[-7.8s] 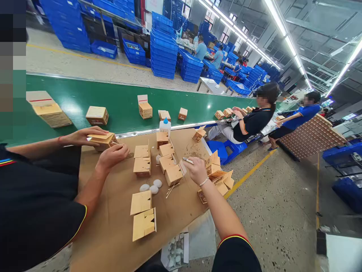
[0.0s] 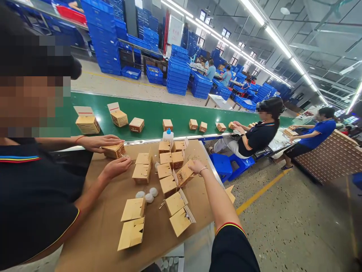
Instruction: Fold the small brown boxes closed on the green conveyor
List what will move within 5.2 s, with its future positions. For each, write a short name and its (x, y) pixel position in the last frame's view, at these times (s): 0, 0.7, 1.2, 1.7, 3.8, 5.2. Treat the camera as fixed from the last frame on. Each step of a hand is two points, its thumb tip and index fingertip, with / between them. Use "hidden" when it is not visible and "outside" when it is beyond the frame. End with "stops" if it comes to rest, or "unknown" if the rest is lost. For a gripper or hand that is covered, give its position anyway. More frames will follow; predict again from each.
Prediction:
small brown box: (230, 195) (230, 195) (230, 195) (204, 202) hidden hidden
small brown box: hidden hidden hidden hidden (10, 109) outside
left hand: (124, 163)/(135, 162) (123, 164)/(132, 163) (124, 162)/(132, 164) (127, 162)/(130, 166) outside outside
right hand: (189, 167)/(187, 168) (196, 171)/(192, 175) (228, 183)/(220, 169) (212, 191)/(212, 192) outside outside

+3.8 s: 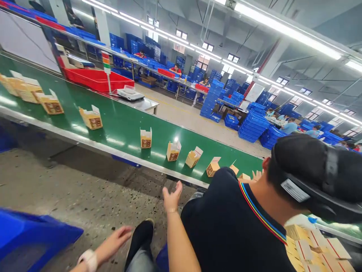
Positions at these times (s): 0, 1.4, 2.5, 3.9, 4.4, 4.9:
small brown box: (193, 158) (171, 156) (166, 158) (212, 169) stops
small brown box: (173, 151) (160, 156) (137, 147) (156, 142) (168, 148) (173, 145)
small brown box: (146, 138) (148, 160) (140, 169) stops
left hand: (141, 222)/(140, 222) (146, 156)/(150, 150) (161, 161)/(164, 164) (142, 169)/(140, 174) (156, 172)/(164, 166) (169, 169)/(172, 171)
right hand: (165, 195)/(176, 184) (168, 169)/(174, 160) (161, 162)/(163, 162) (149, 157)/(160, 149) (165, 174)/(170, 160) (171, 169)/(171, 168)

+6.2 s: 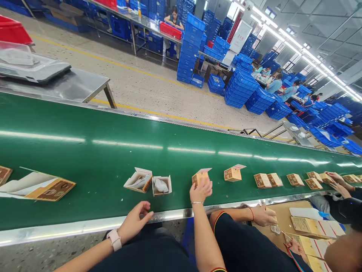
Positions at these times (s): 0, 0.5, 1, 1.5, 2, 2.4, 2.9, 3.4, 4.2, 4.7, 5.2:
small brown box: (200, 178) (257, 177) stops
small brown box: (162, 185) (176, 190) (178, 188) (192, 192) (240, 184) stops
small brown box: (139, 181) (139, 181) (139, 181) (139, 181) (139, 181) (174, 185) (176, 189) (185, 191) (197, 192) (210, 188) (210, 188)
small brown box: (42, 187) (42, 187) (42, 187) (42, 187) (42, 187) (42, 187) (42, 187) (42, 187) (42, 187) (42, 187) (176, 183)
left hand: (152, 212)/(151, 208) (171, 200)/(168, 180) (176, 199)/(180, 192) (180, 194)/(177, 196) (179, 195)/(171, 196) (168, 194)/(170, 179) (164, 202)/(170, 191) (174, 195)/(178, 196) (191, 188)/(189, 182) (150, 198)/(150, 184) (168, 185)/(168, 180)
right hand: (193, 184)/(198, 180) (174, 196)/(181, 182) (173, 207)/(180, 185) (189, 192)/(189, 196) (197, 202)/(205, 197) (170, 199)/(177, 186) (164, 205)/(164, 198) (175, 194)/(176, 186) (195, 187)/(196, 187) (162, 204)/(170, 187) (177, 184)/(179, 188)

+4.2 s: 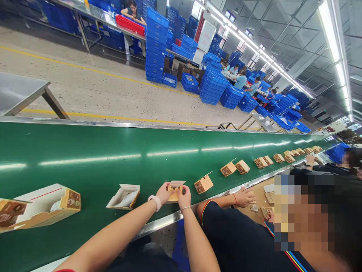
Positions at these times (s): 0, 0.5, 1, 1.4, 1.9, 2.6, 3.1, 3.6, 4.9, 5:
small brown box: (175, 192) (230, 172) stops
small brown box: (124, 198) (124, 198) (149, 188) (157, 188) (164, 189) hidden hidden hidden (128, 214) (131, 212)
left hand: (175, 189)/(173, 184) (129, 212)/(126, 196) (149, 192)/(149, 187) (158, 187)/(155, 182) (164, 199)/(167, 184) (154, 207)/(148, 182) (152, 213)/(142, 189) (149, 223)/(138, 193) (133, 208)/(127, 202) (133, 210)/(129, 204)
right hand: (179, 188)/(181, 187) (143, 214)/(150, 194) (159, 189)/(162, 192) (166, 187)/(169, 184) (164, 205)/(168, 184) (149, 246)/(159, 230) (153, 260)/(159, 251) (158, 244)/(156, 243) (137, 209)/(146, 203) (139, 209)/(147, 203)

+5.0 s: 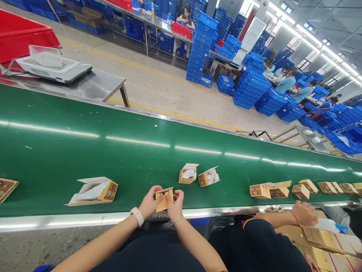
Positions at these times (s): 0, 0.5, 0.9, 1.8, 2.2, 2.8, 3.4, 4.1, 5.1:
small brown box: (164, 199) (177, 175) stops
small brown box: (209, 178) (217, 185) (182, 205) (197, 202) (212, 194) (236, 180) stops
small brown box: (188, 174) (188, 174) (188, 174) (188, 174) (233, 179) (241, 228) (200, 197) (209, 201) (218, 183)
small brown box: (95, 192) (95, 192) (95, 192) (95, 192) (95, 192) (95, 192) (95, 192) (95, 192) (188, 195)
left hand: (162, 196)/(160, 190) (165, 192)/(160, 177) (170, 215)/(180, 205) (187, 210)/(185, 188) (200, 203)/(201, 188) (215, 203)/(212, 192) (191, 210)/(198, 202) (205, 198)/(203, 192) (173, 203)/(181, 192)
right hand: (167, 198)/(173, 194) (210, 191)/(222, 190) (169, 217)/(185, 201) (207, 197)/(213, 193) (223, 182)/(237, 185) (224, 234)/(249, 238) (189, 209)/(199, 196) (212, 200)/(215, 203) (174, 208)/(182, 191)

